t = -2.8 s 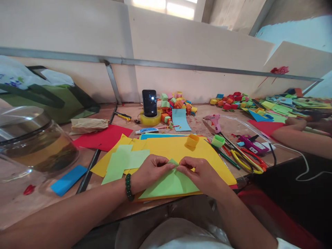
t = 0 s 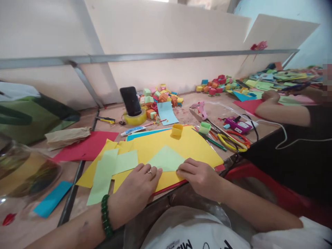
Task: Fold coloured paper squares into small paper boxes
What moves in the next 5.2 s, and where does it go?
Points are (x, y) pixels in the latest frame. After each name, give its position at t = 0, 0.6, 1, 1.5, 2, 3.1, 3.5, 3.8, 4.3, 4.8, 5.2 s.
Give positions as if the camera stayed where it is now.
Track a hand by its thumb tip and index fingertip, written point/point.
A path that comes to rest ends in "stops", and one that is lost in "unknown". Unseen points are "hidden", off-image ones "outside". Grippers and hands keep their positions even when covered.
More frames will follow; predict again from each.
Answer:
light green paper square: (166, 160) (167, 164) (168, 167) (166, 171) (165, 172) (168, 163) (168, 164) (166, 161) (169, 165) (173, 164) (169, 162)
left hand: (154, 185)/(162, 176) (168, 160)/(165, 145) (177, 154)/(167, 159) (175, 155)/(162, 163) (174, 155)/(162, 162) (164, 160)/(166, 161) (165, 171)/(166, 163) stops

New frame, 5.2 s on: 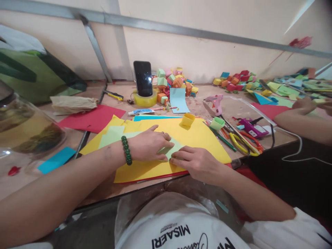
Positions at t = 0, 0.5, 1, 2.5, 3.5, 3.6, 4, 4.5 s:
light green paper square: (174, 149) (170, 147) (166, 148) (171, 149) (166, 143) (169, 144) (166, 147) (168, 148)
left hand: (166, 158)/(169, 150) (160, 167)/(157, 168) (134, 171)/(140, 166) (164, 161)/(164, 154) (164, 137)/(153, 146) (165, 137)/(153, 145) (166, 137)/(149, 147) (167, 136)/(153, 147)
right hand: (180, 162)/(171, 163) (178, 164)/(172, 164) (172, 165)/(164, 165) (204, 155)/(198, 154) (182, 149)/(190, 149) (187, 142)/(192, 138) (187, 144)/(191, 134) (187, 146)/(192, 136)

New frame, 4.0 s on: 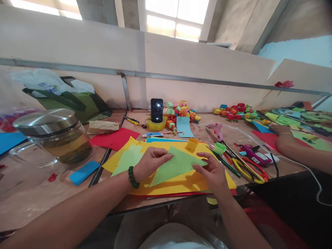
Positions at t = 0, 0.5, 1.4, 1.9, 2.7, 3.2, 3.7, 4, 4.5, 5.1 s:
light green paper square: (175, 165) (177, 166) (192, 158) (188, 162) (181, 171) (195, 160) (191, 167) (188, 168) (186, 170) (186, 171)
left hand: (176, 155)/(162, 163) (177, 154)/(165, 163) (164, 141)/(169, 148) (174, 148)/(168, 157) (180, 158)/(172, 165) (182, 164)/(176, 164) (181, 163)/(179, 165) (179, 161)/(174, 167) stops
right hand: (193, 164)/(196, 156) (193, 166)/(197, 157) (196, 162)/(196, 156) (187, 165)/(188, 159) (195, 167)/(196, 153) (194, 160)/(197, 154) (188, 164)/(192, 157) (190, 164)/(192, 156) (197, 158)/(201, 150) (199, 161)/(204, 151)

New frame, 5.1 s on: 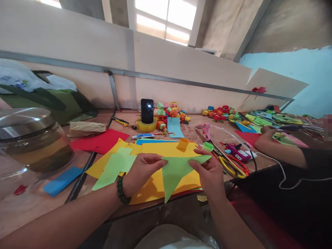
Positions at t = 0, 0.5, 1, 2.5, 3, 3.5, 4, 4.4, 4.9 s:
light green paper square: (177, 172) (177, 171) (173, 172) (172, 174) (171, 174) (167, 176) (168, 171) stops
left hand: (169, 162)/(164, 168) (168, 162)/(163, 167) (167, 160)/(158, 167) (169, 182)/(179, 184) (166, 187)/(174, 186) (160, 213)/(167, 198) (167, 208)/(168, 193) (164, 209)/(166, 191) (169, 200)/(171, 185)
right hand: (190, 161)/(194, 151) (192, 158)/(196, 149) (192, 157)/(192, 150) (191, 164)/(187, 152) (188, 166)/(188, 151) (191, 166)/(186, 160) (176, 175)/(173, 180) (168, 176)/(175, 170) (176, 170)/(174, 170)

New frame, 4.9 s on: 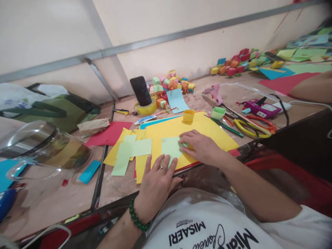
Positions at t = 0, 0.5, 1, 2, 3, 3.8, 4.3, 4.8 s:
light green paper square: (171, 148) (170, 152) (170, 151) (171, 159) (167, 169) (163, 139) (168, 132) (169, 133)
left hand: (177, 174)/(178, 161) (162, 183)/(169, 176) (160, 176)/(166, 172) (158, 142)/(168, 140) (162, 140)/(170, 137) (157, 135)/(156, 145) (155, 137)/(161, 143) (160, 142)/(158, 150)
right hand: (181, 146)/(180, 146) (181, 148)/(181, 147) (179, 158)/(179, 147) (178, 167)/(176, 148) (177, 174)/(173, 168) (171, 140)/(173, 126) (178, 134)/(180, 122) (179, 133)/(180, 122)

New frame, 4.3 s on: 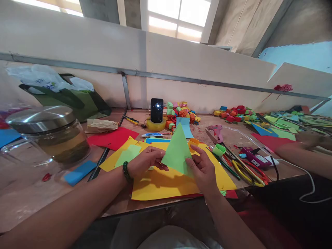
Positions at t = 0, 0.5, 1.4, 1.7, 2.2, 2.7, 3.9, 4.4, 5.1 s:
light green paper square: (178, 153) (179, 155) (169, 154) (167, 161) (170, 159) (167, 158) (169, 154) (170, 157) (168, 162)
left hand: (167, 155)/(169, 162) (170, 161)/(164, 168) (169, 153)/(178, 152) (167, 148)/(175, 149) (169, 159)/(175, 153) (162, 160)/(166, 152) (165, 154)/(169, 153) (170, 160)/(165, 164) (172, 154)/(162, 162)
right hand: (187, 158)/(189, 148) (188, 158)/(189, 148) (176, 171)/(174, 174) (179, 172)/(175, 176) (186, 160)/(189, 164) (196, 164)/(188, 151) (176, 151)/(184, 155) (175, 154)/(175, 149) (173, 158)/(179, 161)

